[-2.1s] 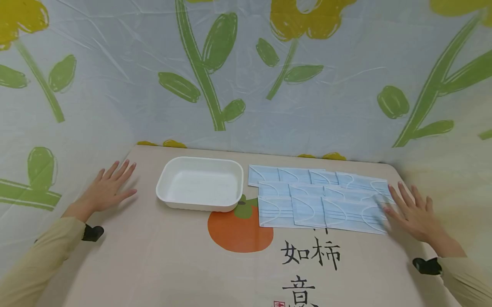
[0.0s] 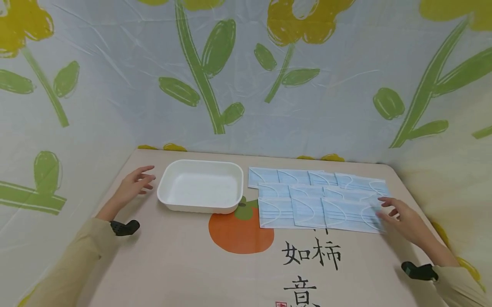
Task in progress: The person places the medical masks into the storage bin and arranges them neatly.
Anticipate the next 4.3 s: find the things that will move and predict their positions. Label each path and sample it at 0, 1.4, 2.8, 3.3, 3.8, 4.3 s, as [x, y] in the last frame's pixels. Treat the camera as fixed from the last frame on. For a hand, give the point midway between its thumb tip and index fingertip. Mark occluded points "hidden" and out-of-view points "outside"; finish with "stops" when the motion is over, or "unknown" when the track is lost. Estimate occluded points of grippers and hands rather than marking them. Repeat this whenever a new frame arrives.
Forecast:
left hand: [161, 170] [171, 169] stops
right hand: [386, 207] [376, 211] [378, 211] [381, 208] [387, 207] [390, 203]

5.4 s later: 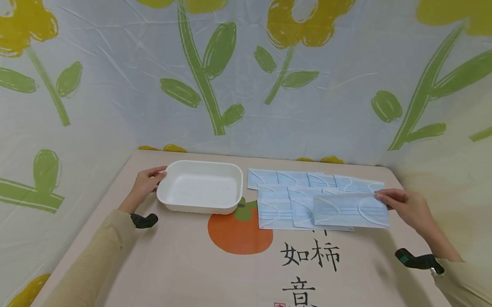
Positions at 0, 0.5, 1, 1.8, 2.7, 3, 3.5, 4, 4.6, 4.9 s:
light blue medical mask: [350, 210] [342, 206] [329, 200] [307, 192] [289, 184] [282, 181] [272, 173] [254, 173] [245, 169] [236, 169]
right hand: [387, 196] [378, 191] [365, 185] [340, 176] [322, 168] [315, 165] [304, 159] [287, 159] [276, 161] [267, 161]

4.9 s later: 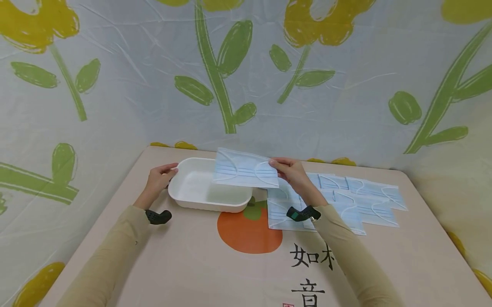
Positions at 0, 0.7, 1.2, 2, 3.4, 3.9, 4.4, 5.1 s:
light blue medical mask: [247, 169] [229, 169] [221, 173] [213, 178] [208, 185] stops
right hand: [279, 162] [263, 161] [254, 163] [245, 166] [239, 171] [241, 175] [244, 172] [258, 170]

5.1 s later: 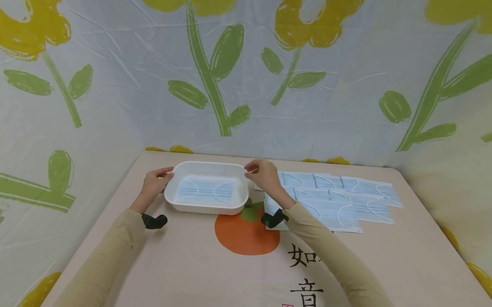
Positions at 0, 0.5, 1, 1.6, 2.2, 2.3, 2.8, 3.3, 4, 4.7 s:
right hand: [253, 171] [266, 177] [287, 183] [317, 176] [337, 179] [340, 181] [352, 188] [355, 195] [356, 202] [356, 206]

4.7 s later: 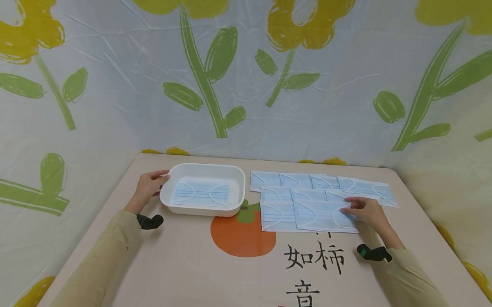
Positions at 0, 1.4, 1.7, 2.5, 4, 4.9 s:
light blue medical mask: [324, 211] [325, 209] [324, 208] [305, 195] [259, 179] [223, 179]
right hand: [351, 206] [359, 201] [358, 197] [339, 182] [291, 164] [256, 164]

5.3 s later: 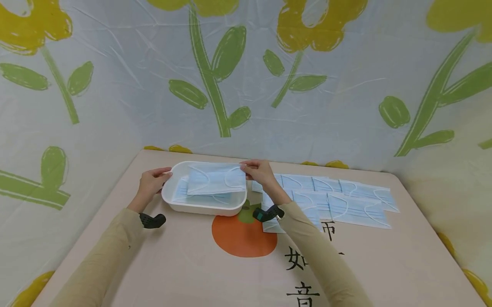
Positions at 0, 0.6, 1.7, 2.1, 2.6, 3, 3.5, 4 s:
light blue medical mask: [217, 179] [207, 178] [204, 183] [203, 185] [204, 186] stops
right hand: [249, 165] [239, 166] [235, 170] [235, 172] [235, 174] [238, 172] [248, 172] [262, 177]

